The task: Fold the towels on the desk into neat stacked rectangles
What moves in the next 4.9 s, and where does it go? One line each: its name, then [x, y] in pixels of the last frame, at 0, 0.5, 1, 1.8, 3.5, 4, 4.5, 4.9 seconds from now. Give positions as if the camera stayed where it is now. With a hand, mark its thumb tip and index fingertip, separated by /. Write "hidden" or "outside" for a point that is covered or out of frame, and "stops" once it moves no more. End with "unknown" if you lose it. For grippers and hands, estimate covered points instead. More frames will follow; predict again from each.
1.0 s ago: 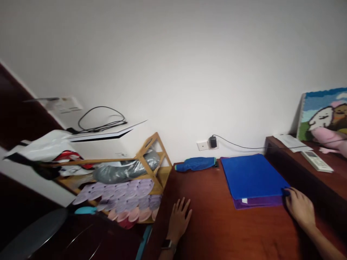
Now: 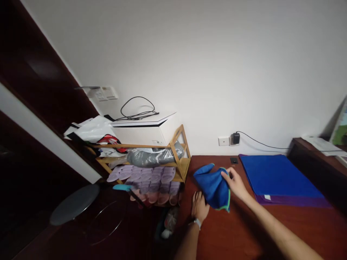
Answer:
blue towel with green trim: [213, 186] outside hidden hidden outside [271, 194] [247, 222] [245, 224]
left hand: [207, 201]/[209, 194] [257, 240]/[243, 216] unknown
right hand: [222, 175]/[224, 179] [260, 194]/[262, 181] unknown

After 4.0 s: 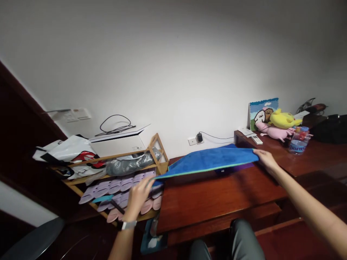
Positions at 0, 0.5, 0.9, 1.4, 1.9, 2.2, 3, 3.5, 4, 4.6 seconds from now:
blue towel with green trim: [210, 160] [208, 189] [209, 192] stops
left hand: [153, 182]/[157, 178] [164, 230]/[172, 224] [162, 233]/[168, 229] [177, 199]/[181, 194] [182, 182]/[180, 175] [180, 178]/[179, 174] stops
right hand: [252, 150]/[252, 153] [252, 186]/[254, 189] [255, 194]/[257, 197] [221, 184]/[219, 180] [215, 170]/[214, 165] [227, 165]/[227, 160] [221, 166]/[221, 160] [220, 167]/[220, 162] [211, 172]/[209, 166] [235, 165]/[235, 160]

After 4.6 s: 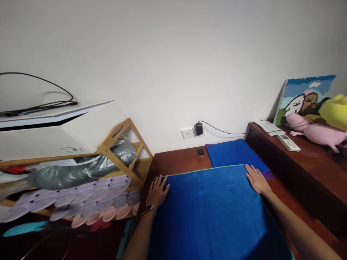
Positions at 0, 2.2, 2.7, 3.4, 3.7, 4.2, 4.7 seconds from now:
blue towel with green trim: [213, 214] [183, 228] [177, 226] outside outside hidden outside
right hand: [247, 174]/[245, 165] [166, 172]/[164, 173] [157, 187]/[155, 186] [164, 185]/[169, 181] [218, 203]/[215, 189] outside/[289, 252] outside/[275, 253]

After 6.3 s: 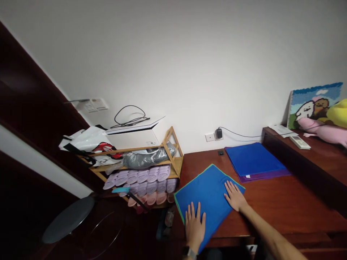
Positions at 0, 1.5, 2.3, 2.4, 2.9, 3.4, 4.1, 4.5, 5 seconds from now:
left hand: [203, 215]/[200, 204] [215, 177]/[213, 170] [215, 175]/[214, 167] [218, 177]/[216, 169] [201, 178]/[199, 170] [218, 184]/[215, 175] [203, 187]/[201, 177] [207, 198]/[203, 188] [210, 203]/[209, 191]
right hand: [225, 194]/[225, 183] [224, 175]/[225, 168] stops

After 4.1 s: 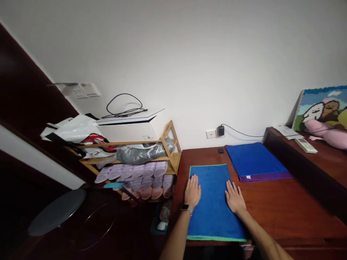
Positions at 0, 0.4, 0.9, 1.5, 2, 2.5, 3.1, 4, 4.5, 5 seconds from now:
blue towel with green trim: [213, 199] [213, 199] [213, 199] [213, 199] [213, 199] [213, 199] [203, 204] [214, 218] [241, 241] [282, 233]
left hand: [201, 186]/[200, 175] [205, 198]/[201, 186] [209, 204]/[208, 190] [192, 221]/[190, 206] [216, 224]/[214, 208] [183, 222]/[186, 209] [226, 239]/[223, 226] outside/[178, 252] [171, 206]/[169, 199] [210, 211]/[204, 209]
right hand: [226, 192]/[227, 182] [226, 191]/[227, 182] [229, 206]/[229, 194] unknown

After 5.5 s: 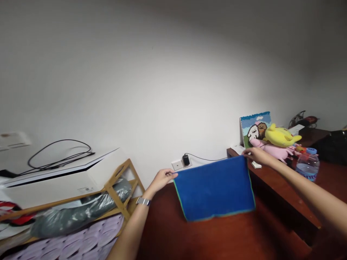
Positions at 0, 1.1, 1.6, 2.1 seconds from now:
plain blue towel with white tag: hidden [233, 201] [238, 240] outside
blue towel with green trim: [214, 188] [221, 181] [225, 208] outside
folded purple towel: hidden [233, 202] [242, 245] outside
left hand: [179, 174]/[176, 177] [216, 207]/[214, 196] [215, 246]/[218, 231] outside
right hand: [241, 154]/[242, 158] [248, 185]/[251, 184] [257, 220]/[261, 227] outside

